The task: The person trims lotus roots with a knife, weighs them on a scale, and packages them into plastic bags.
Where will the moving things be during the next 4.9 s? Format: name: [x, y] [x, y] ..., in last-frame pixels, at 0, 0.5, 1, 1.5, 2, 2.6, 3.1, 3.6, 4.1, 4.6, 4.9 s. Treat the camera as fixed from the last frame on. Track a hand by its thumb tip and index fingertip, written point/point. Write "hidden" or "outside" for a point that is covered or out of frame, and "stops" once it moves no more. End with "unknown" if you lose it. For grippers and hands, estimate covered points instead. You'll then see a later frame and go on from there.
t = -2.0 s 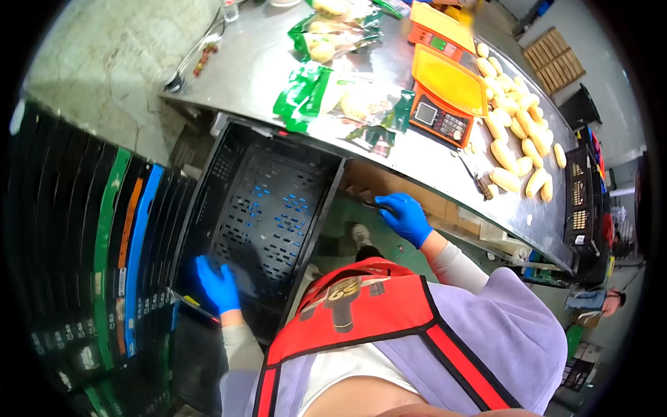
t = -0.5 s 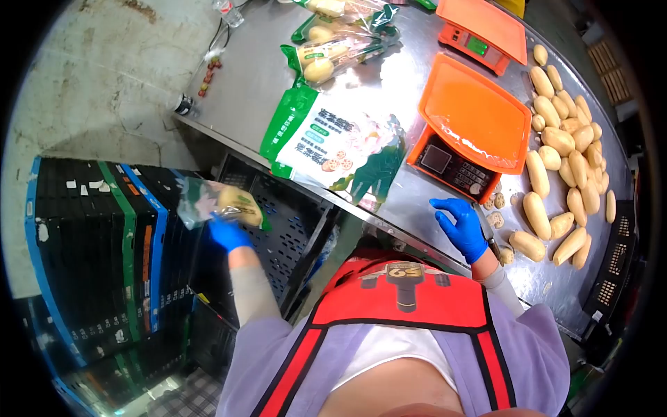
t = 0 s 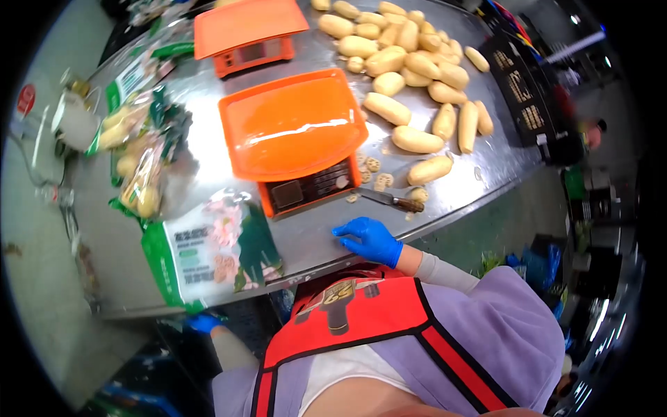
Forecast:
large thick lotus root: [452, 75] [452, 75] [448, 72] [476, 84] [460, 113] [393, 186] [288, 122] [295, 125] [298, 117] stops
left hand: [190, 312]/[190, 311] [171, 312]/[169, 307] [180, 300]/[158, 305] [175, 256]/[151, 261] [273, 148]/[247, 120] [385, 160]/[382, 144] [310, 132]/[275, 107] [319, 150]/[280, 108] [272, 156]/[224, 135] [239, 254]/[218, 244] [238, 252]/[217, 240]
right hand: [343, 243]/[337, 234] [436, 144]/[438, 126] [448, 83]/[456, 60] [481, 90]/[471, 83] [454, 116]/[443, 101] [412, 186]/[379, 170] [425, 162]/[431, 139] [420, 164]/[426, 142] [435, 123]/[440, 107] [418, 73]/[426, 51] [415, 73]/[422, 60]

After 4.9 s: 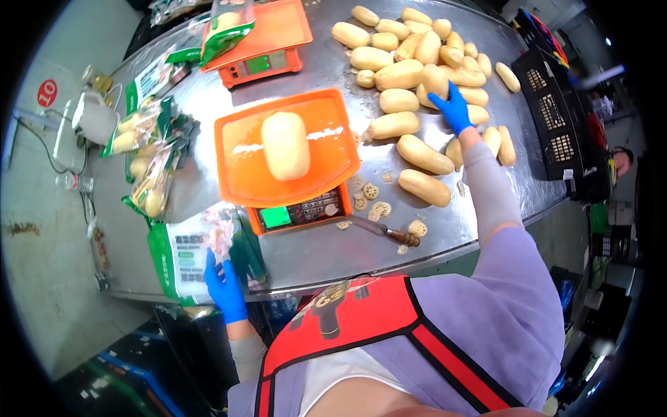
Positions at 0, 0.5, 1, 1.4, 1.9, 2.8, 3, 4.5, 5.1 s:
large thick lotus root: [286, 146] [286, 146] [286, 146] [286, 146] [286, 146] [286, 146] [286, 146] [245, 261] [237, 251]
short pale lotus root: [435, 82] [449, 126] [439, 125] hidden hidden [433, 96] stops
plump pale lotus root: [398, 101] [398, 101] [398, 101] [398, 102] [411, 89] [328, 136] stops
green and clear printed plastic bag: [204, 253] [204, 253] [204, 253] [204, 253] [204, 253] [204, 253] [204, 253] [195, 260] [189, 264]
left hand: [226, 264]/[209, 251] [221, 242]/[202, 229] [227, 250]/[208, 238] [228, 250]/[208, 238] [228, 250]/[208, 238] [230, 255]/[205, 244] [243, 262]/[216, 252] [219, 276]/[221, 278] [232, 276]/[232, 280]
right hand: [430, 95]/[441, 79] [444, 138]/[456, 120] [437, 132]/[449, 122] [396, 111]/[409, 88] [438, 75]/[403, 75] [337, 118]/[334, 82] [305, 130]/[312, 92] [254, 276]/[245, 238] [237, 260]/[230, 246]

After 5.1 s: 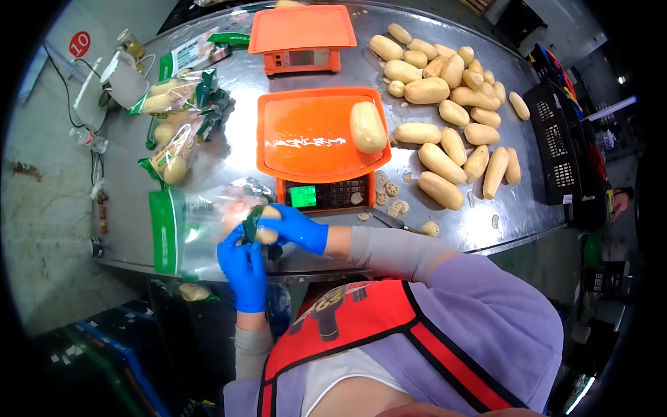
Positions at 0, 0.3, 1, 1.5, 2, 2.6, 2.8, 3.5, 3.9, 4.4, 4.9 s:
large thick lotus root: [261, 224] [233, 244] [223, 217] [209, 218] [212, 220] [203, 234] [200, 238] [198, 236] [201, 234] [202, 230] [197, 239]
green and clear printed plastic bag: [211, 227] [209, 234] [229, 226] [229, 226] [228, 226] [225, 233] [225, 234] [229, 230] [228, 233] [223, 235] [219, 243]
left hand: [254, 246]/[252, 251] [262, 246]/[259, 248] [204, 261]/[211, 259] [227, 246]/[235, 247] [222, 242]/[230, 238] [236, 255]/[238, 251] [238, 256]/[243, 257] [229, 257]/[236, 254] [217, 254]/[229, 250] [220, 250]/[230, 248] [216, 259]/[227, 255]
right hand: [263, 229]/[255, 217] [260, 255]/[255, 238] [235, 225]/[225, 202] [226, 215]/[213, 218] [227, 221]/[221, 220] [241, 247]/[228, 241] [235, 245]/[228, 238] [357, 171]/[342, 170] [439, 61]/[441, 61] [403, 36]/[404, 28] [397, 39]/[401, 26]

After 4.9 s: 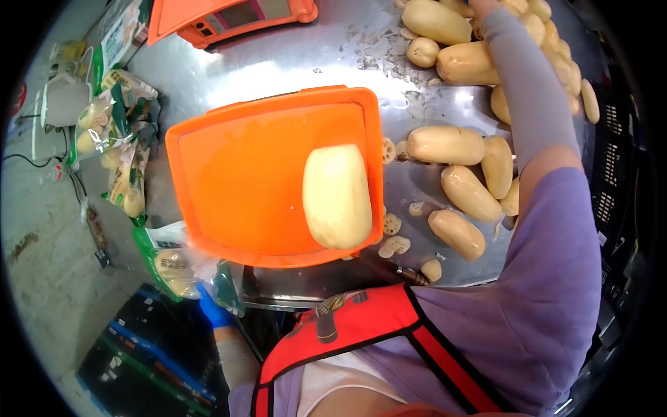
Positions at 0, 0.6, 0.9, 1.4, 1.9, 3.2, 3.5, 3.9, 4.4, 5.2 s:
oblong tan lotus root: hidden [372, 52] [339, 129] [312, 188] [333, 192] [627, 182] stops
left hand: [198, 284]/[209, 271] [197, 280]/[215, 270] [240, 343]/[225, 318] [248, 361]/[239, 315] [288, 355]/[302, 313] [221, 299]/[228, 293] [224, 298]/[231, 289] [255, 303]/[263, 297] [354, 291]/[356, 280] [401, 285]/[397, 275]
right hand: outside [393, 210]/[386, 134] [305, 338]/[266, 317] [273, 363]/[235, 351] [313, 363]/[297, 349] [527, 230]/[531, 211] [486, 249]/[493, 231] [462, 282]/[480, 264] [564, 191]/[572, 173] [570, 67]/[572, 49]

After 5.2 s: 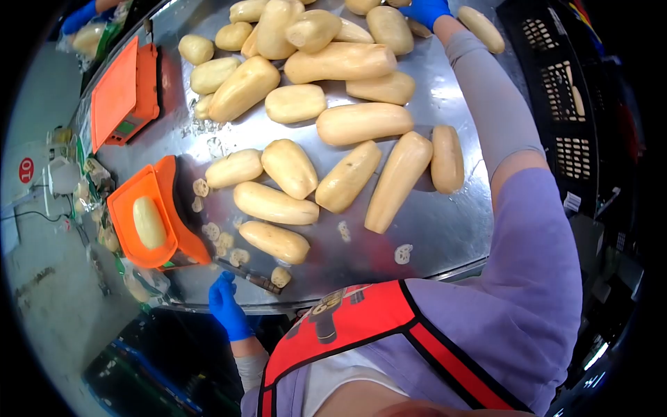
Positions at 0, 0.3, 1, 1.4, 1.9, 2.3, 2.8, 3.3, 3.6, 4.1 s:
plump pale lotus root: [149, 222] [149, 222] [149, 222] [149, 222] [149, 222] [149, 222] [194, 225] [210, 244] stops
stubby oval lotus root: hidden hidden [343, 189] [235, 273] [181, 312] [150, 282] [132, 240] [130, 245] [130, 245] [135, 285]
left hand: [222, 281]/[225, 275] [222, 282]/[225, 275] [332, 267]/[290, 226] [207, 285]/[238, 261] [159, 313]/[182, 304] [137, 293]/[148, 273] [144, 246]/[117, 237] [141, 306]/[135, 296] [154, 304]/[167, 296] [150, 286]/[164, 282]
right hand: [400, 3]/outside [388, 1]/outside [381, 170]/[334, 155] [368, 279]/[350, 247] [188, 271]/[181, 259] [162, 261]/[146, 232] [189, 248]/[185, 223] [201, 260]/[192, 239] [138, 262]/[146, 243] [136, 289]/[128, 264]

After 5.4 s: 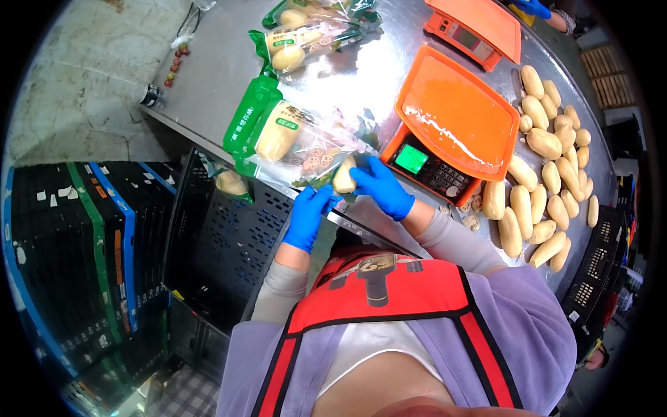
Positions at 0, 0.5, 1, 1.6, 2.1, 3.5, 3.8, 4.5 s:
large thick lotus root: [278, 132] [278, 133] [216, 178] [261, 145] [296, 140] [251, 135] [186, 201] [224, 207]
stubby oval lotus root: [346, 174] [302, 150] [236, 184] [286, 133] [335, 160] [262, 133] hidden hidden
green and clear printed plastic bag: [307, 146] [303, 149] [218, 160] [299, 130] [332, 159] [245, 147] [177, 197] [213, 192]
left hand: [327, 187]/[334, 183] [335, 204]/[340, 194] [181, 217]/[183, 172] [324, 172]/[326, 156] [352, 225]/[358, 233] [209, 169]/[214, 147] [200, 218]/[189, 211] [215, 189]/[210, 188]
right hand: [353, 171]/[351, 161] [328, 180]/[322, 172] [346, 171]/[329, 153] [370, 156]/[367, 130] [390, 185]/[378, 176] [353, 190]/[344, 184] [395, 212]/[389, 193] [393, 227]/[389, 210]

